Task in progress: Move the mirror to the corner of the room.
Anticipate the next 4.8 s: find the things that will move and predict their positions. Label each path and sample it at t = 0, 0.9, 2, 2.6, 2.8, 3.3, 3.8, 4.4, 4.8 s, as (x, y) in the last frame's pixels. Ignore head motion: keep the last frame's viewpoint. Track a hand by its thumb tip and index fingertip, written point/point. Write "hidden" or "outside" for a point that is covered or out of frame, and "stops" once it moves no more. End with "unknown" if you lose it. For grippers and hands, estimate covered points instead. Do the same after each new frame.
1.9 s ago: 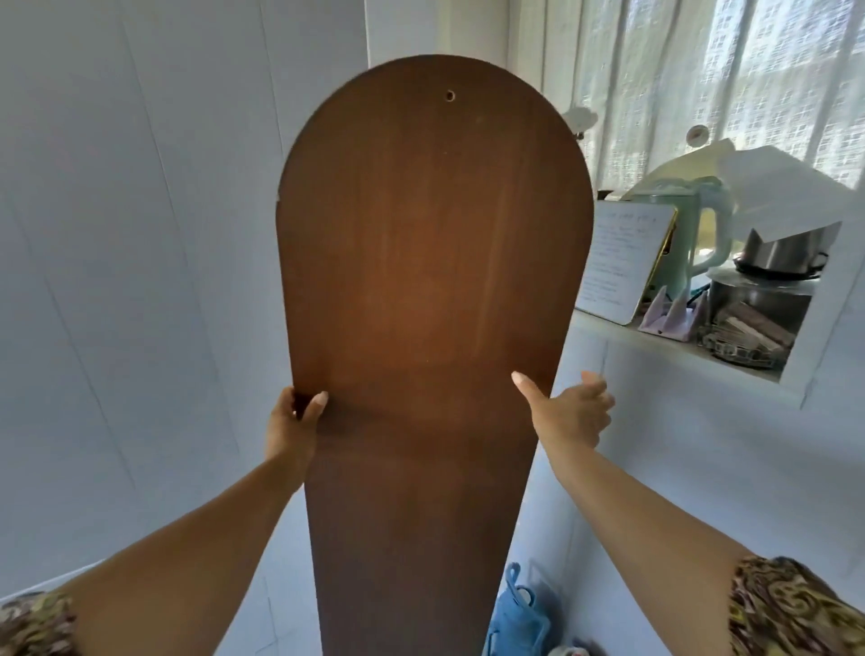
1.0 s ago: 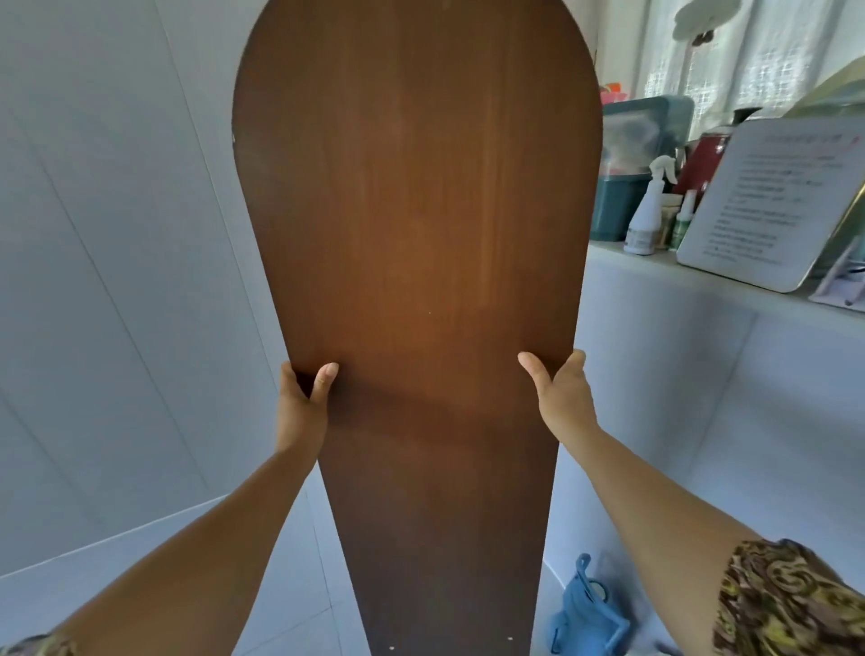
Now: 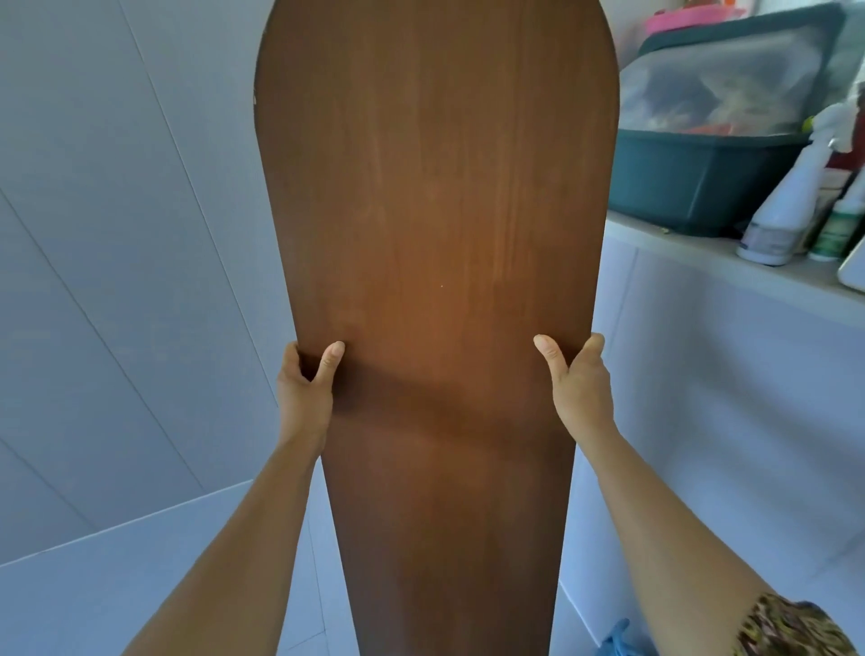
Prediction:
arched wooden-backed mirror: (446, 331) (405, 350) (360, 236) (339, 204) (342, 199) (333, 188) (322, 194) (319, 193) (314, 192)
left hand: (338, 339)/(330, 343) (262, 364)/(260, 401) (246, 232)/(249, 257) (253, 204)/(255, 221) (265, 196)/(267, 212) (268, 188)/(271, 197) (262, 193)/(264, 197) stops
right hand: (541, 332)/(579, 336) (510, 347)/(540, 342) (442, 230)/(462, 230) (401, 202)/(418, 202) (399, 200)/(414, 200) (382, 189)/(394, 188) (366, 194)/(377, 191) (360, 193)/(368, 188) (354, 192)/(362, 187)

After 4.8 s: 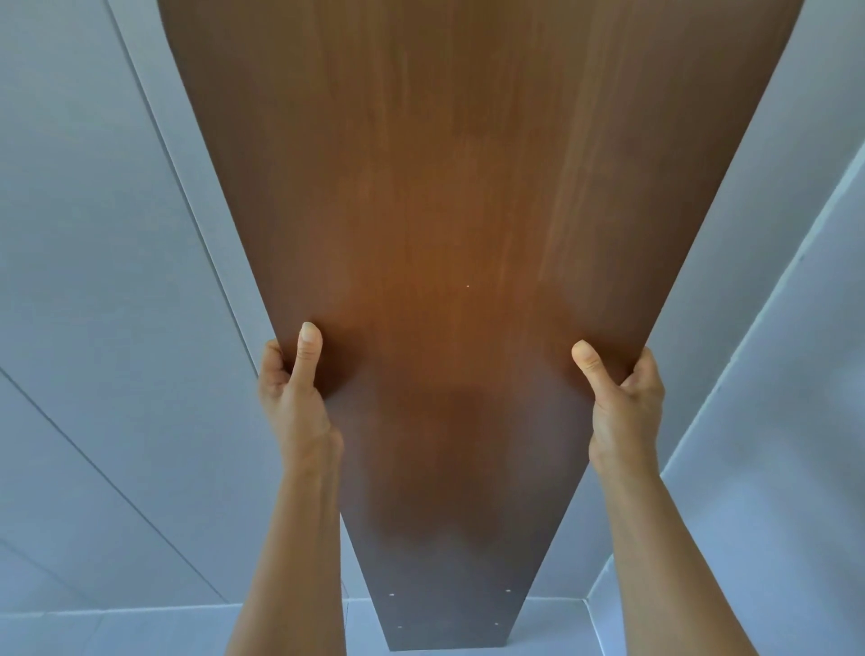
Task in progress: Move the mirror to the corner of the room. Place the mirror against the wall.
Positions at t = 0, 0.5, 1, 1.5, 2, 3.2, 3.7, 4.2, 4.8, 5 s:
arched wooden-backed mirror: (461, 333) (459, 307) (462, 297) (453, 308) (453, 359) (703, 436) outside outside outside outside
left hand: (311, 326)/(309, 345) (322, 297)/(328, 309) (330, 285)/(331, 282) (333, 328)/(333, 336) (360, 390)/(334, 408) (722, 620)/(596, 558) outside/(784, 583) outside outside outside
right hand: (573, 341)/(603, 330) (556, 307)/(580, 301) (552, 301)/(580, 301) (429, 325)/(518, 294) (246, 321)/(462, 284) (617, 464)/(665, 350) outside outside outside outside

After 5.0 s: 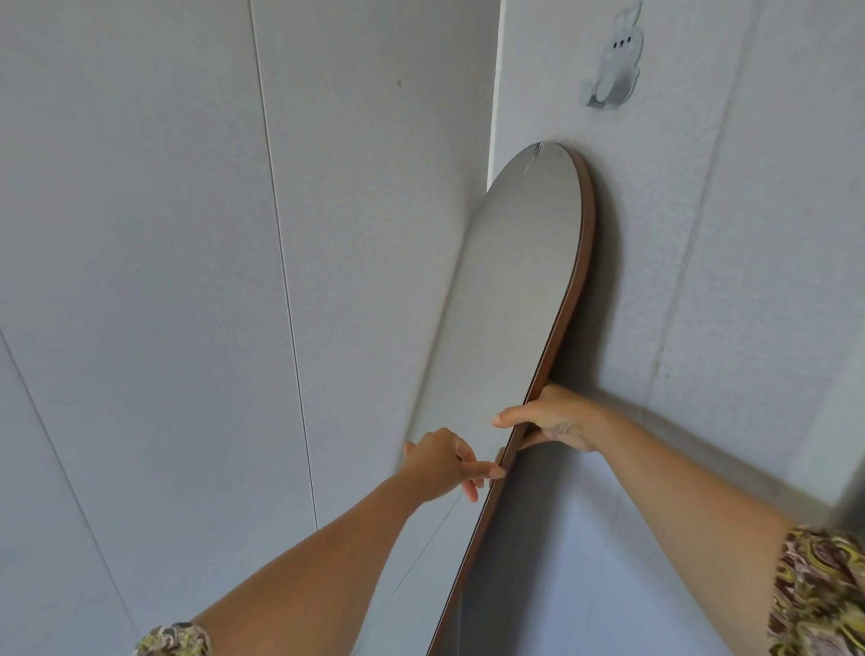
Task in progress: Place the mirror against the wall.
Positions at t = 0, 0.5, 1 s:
arched wooden-backed mirror: (473, 408) (469, 405) (458, 400)
left hand: (503, 456)/(480, 477) (503, 461)/(484, 482) (484, 428)/(466, 425)
right hand: (494, 424)/(486, 408) (489, 420)/(494, 400) (496, 417)/(516, 402)

